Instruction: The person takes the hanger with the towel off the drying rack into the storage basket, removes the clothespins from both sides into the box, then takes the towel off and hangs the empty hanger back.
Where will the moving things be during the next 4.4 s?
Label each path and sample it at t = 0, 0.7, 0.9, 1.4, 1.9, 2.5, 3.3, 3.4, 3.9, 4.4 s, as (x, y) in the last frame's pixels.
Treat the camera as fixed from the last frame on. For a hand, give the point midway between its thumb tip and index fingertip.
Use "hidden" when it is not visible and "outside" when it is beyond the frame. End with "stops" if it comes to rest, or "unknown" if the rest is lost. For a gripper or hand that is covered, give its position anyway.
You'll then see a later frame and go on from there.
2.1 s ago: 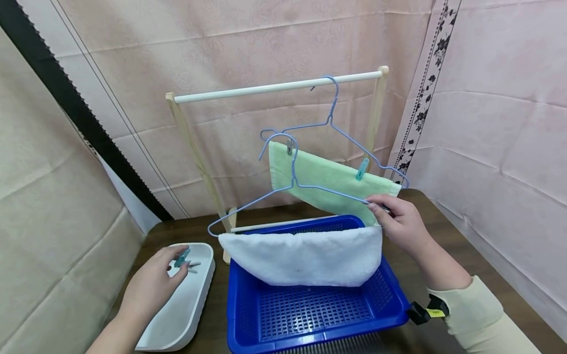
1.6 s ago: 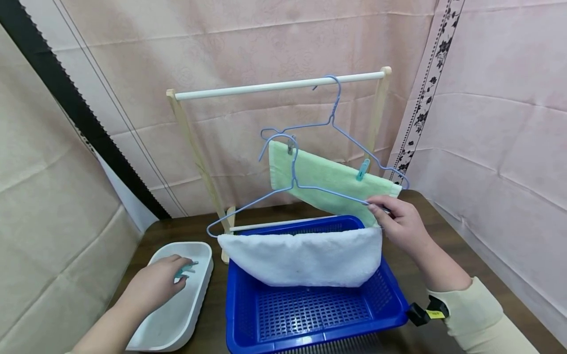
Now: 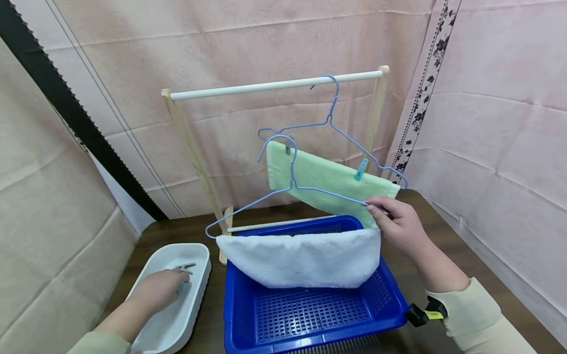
left hand: (180, 288) (183, 286) (182, 286) (181, 284) (176, 276) (178, 267) (204, 253) (208, 251) (215, 242) (217, 242)

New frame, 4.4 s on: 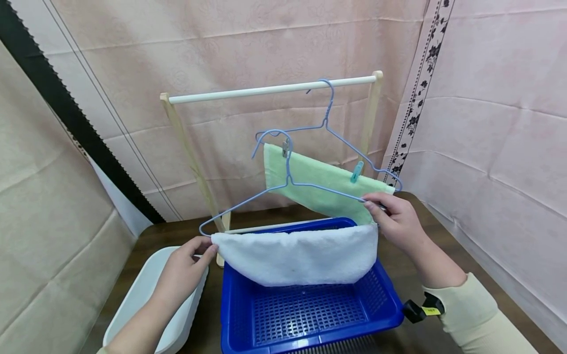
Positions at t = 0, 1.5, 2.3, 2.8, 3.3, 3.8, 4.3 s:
white towel: (299, 256) (307, 255) (309, 255) (310, 255) (312, 254) (312, 252) (310, 250)
left hand: (215, 244) (233, 255) (240, 268) (245, 274) (253, 279) (257, 284) (250, 277)

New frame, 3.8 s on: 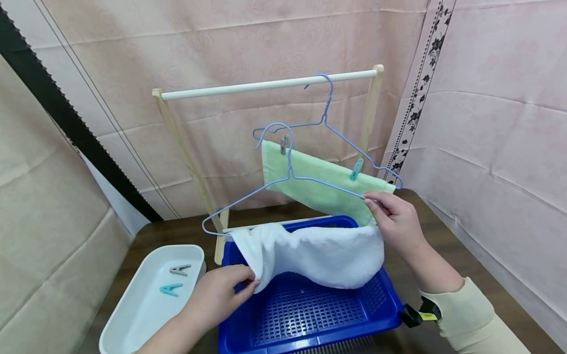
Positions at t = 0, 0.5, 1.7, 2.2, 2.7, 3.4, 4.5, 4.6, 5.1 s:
left hand: (254, 285) (247, 278) (228, 246) (229, 241) (234, 250) (241, 265) (246, 280) (245, 278) (240, 270)

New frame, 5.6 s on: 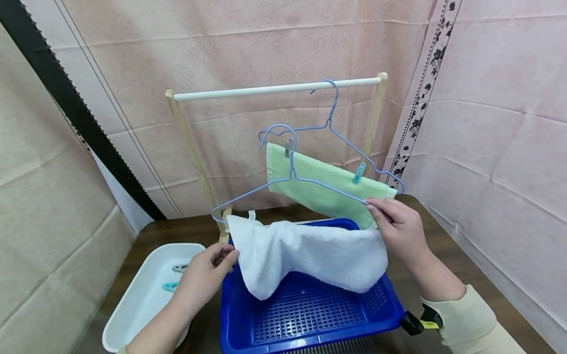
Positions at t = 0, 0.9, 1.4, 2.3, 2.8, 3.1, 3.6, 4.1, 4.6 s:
left hand: (236, 251) (231, 232) (232, 243) (235, 261) (236, 266) (236, 269) (236, 274) (235, 277) (229, 262)

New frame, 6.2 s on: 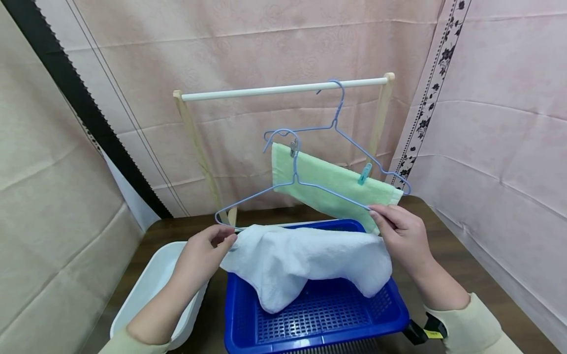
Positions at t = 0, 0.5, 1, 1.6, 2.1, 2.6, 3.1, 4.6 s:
left hand: (234, 234) (242, 240) (246, 249) (252, 259) (255, 268) (254, 266) (251, 248) (254, 248)

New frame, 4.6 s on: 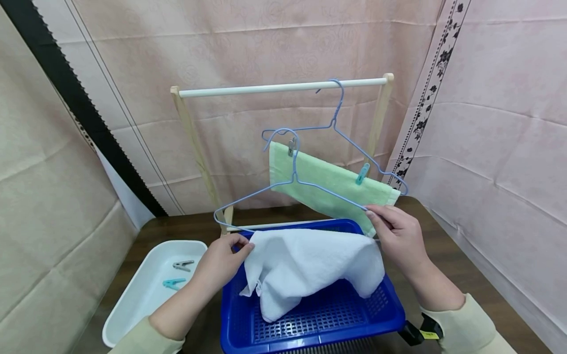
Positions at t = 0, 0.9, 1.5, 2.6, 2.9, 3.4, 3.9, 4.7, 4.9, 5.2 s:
white towel: (311, 265) (309, 267) (307, 269) (307, 273) (307, 274) (307, 273) (308, 272) (304, 283) (304, 287) (305, 289)
blue wire hanger: (295, 182) (299, 180) (302, 179) (301, 182) (301, 184) (299, 183) (299, 184) (308, 178) stops
left hand: (251, 247) (251, 265) (251, 270) (256, 263) (259, 255) (263, 247) (263, 248) (267, 264) (268, 271) (266, 272)

